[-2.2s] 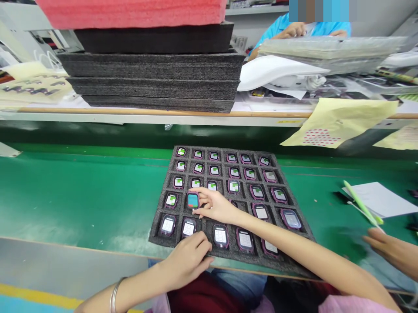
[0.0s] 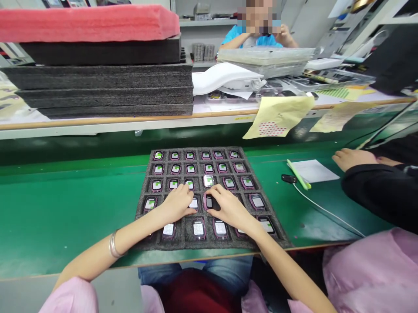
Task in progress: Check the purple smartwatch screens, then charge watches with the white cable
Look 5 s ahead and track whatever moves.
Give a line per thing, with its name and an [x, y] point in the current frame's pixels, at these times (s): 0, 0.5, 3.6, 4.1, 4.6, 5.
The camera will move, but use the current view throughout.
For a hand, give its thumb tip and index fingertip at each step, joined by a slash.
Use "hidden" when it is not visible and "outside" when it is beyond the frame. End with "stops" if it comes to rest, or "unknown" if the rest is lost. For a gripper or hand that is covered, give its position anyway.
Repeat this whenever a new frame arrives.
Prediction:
purple smartwatch: [193, 203] [192, 173] hidden hidden [202, 182] [209, 184]
purple smartwatch: [210, 202] [225, 192] hidden hidden [257, 173] [245, 177]
left hand: [193, 210]/[192, 201] [193, 184]/[190, 171] unknown
right hand: [209, 208]/[205, 196] [217, 202]/[225, 184] unknown

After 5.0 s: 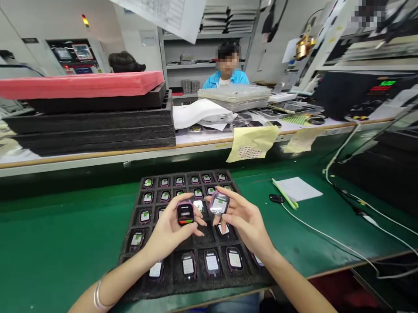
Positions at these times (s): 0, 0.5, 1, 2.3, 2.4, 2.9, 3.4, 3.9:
purple smartwatch: [185, 214] [188, 218] [187, 218] [184, 223] [183, 224] [181, 223] [178, 237] [178, 239]
purple smartwatch: [219, 204] [221, 208] [220, 210] [214, 219] [212, 219] [204, 221] [204, 234] [204, 234]
left hand: [198, 222]/[193, 195] [195, 221]/[197, 197] [198, 229]/[196, 195] [198, 229]/[196, 199] [199, 235]/[196, 200] [188, 233]/[189, 206] [183, 243]/[184, 227] [224, 238]/[222, 231]
right hand: [222, 213]/[218, 187] [220, 205]/[216, 193] [218, 218]/[217, 193] [213, 232]/[211, 199] [210, 231]/[206, 201] [206, 233]/[199, 207] [218, 233]/[207, 217] [253, 240]/[242, 225]

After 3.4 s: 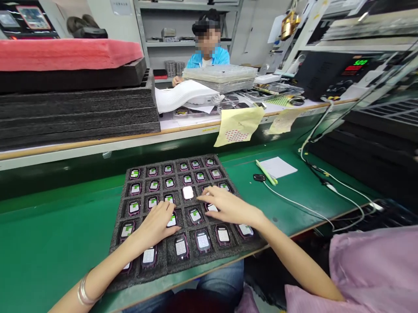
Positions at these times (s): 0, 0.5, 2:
purple smartwatch: [212, 208] [215, 213] [184, 205]
purple smartwatch: [233, 206] [234, 208] [227, 196]
left hand: [176, 226]/[177, 211] [214, 217]/[213, 210] [194, 213]/[196, 192]
right hand: [209, 213]/[198, 200] [240, 215]/[231, 203] [222, 205]/[225, 185]

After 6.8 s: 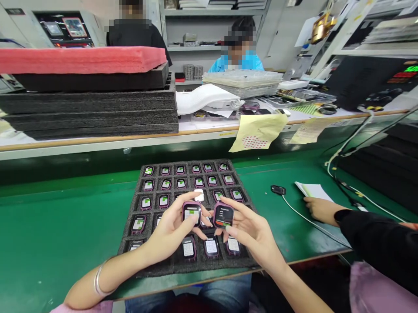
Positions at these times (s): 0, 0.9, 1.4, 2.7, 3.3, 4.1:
purple smartwatch: [191, 215] [190, 218] [195, 218] [214, 217] stops
purple smartwatch: [223, 217] [224, 224] [227, 224] [238, 216] stops
purple smartwatch: [233, 243] [233, 243] [233, 243] [233, 243] [223, 245] [206, 217]
purple smartwatch: hidden hidden hidden [258, 243] [246, 245] [237, 232]
left hand: [199, 214]/[203, 193] [201, 217]/[202, 202] [208, 232]/[205, 200] [228, 241]/[229, 227] [219, 253]/[224, 239] [208, 237]/[214, 206]
right hand: [225, 224]/[220, 198] [232, 225]/[221, 208] [229, 237]/[224, 206] [268, 253]/[257, 240] [247, 254]/[245, 236] [238, 232]/[231, 214]

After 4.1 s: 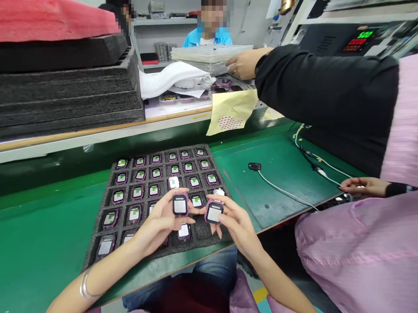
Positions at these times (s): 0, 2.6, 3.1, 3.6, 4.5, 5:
purple smartwatch: [180, 205] hidden hidden hidden [167, 215] [165, 215]
purple smartwatch: [214, 212] hidden hidden [207, 206] [208, 209] [205, 210]

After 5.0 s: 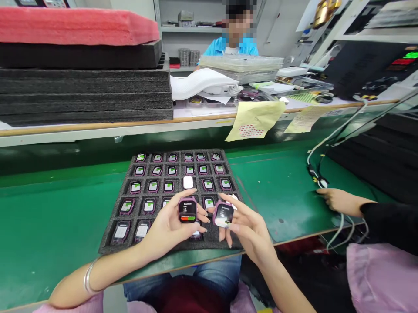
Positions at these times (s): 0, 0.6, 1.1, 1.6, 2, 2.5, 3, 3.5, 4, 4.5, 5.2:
purple smartwatch: [187, 211] [187, 215] [190, 218] [195, 220] [220, 233] [218, 211] hidden hidden hidden hidden hidden
purple smartwatch: [224, 214] [225, 226] [225, 228] [235, 224] [240, 228] [239, 205] stops
purple smartwatch: [172, 231] [172, 231] [172, 231] [172, 231] [172, 231] [177, 224] [181, 218] [183, 199] [175, 198] [184, 208] [179, 207]
purple smartwatch: [194, 230] [194, 230] [194, 230] [194, 230] [194, 230] [194, 230] [200, 213] [212, 201] [207, 205] [213, 206] [212, 211]
black foam watch tray: [180, 197] [180, 197] [180, 197] [180, 197] [180, 197] [185, 189] [181, 188] stops
left hand: [200, 222]/[197, 190] [198, 215]/[201, 202] [204, 232]/[202, 198] [211, 243]/[203, 198] [225, 244]/[227, 222] [195, 222]/[200, 207] [181, 224]/[181, 214] [184, 212]/[184, 191] [182, 211]/[185, 187] [184, 216]/[193, 197] [182, 205]/[190, 190]
right hand: [227, 221]/[222, 193] [229, 232]/[220, 203] [223, 240]/[220, 202] [233, 232]/[231, 209] [237, 241]/[233, 216] [237, 223]/[234, 210] [202, 220]/[198, 207] [210, 214]/[208, 195] [206, 217]/[204, 189] [217, 199]/[212, 190] [218, 208]/[209, 194]

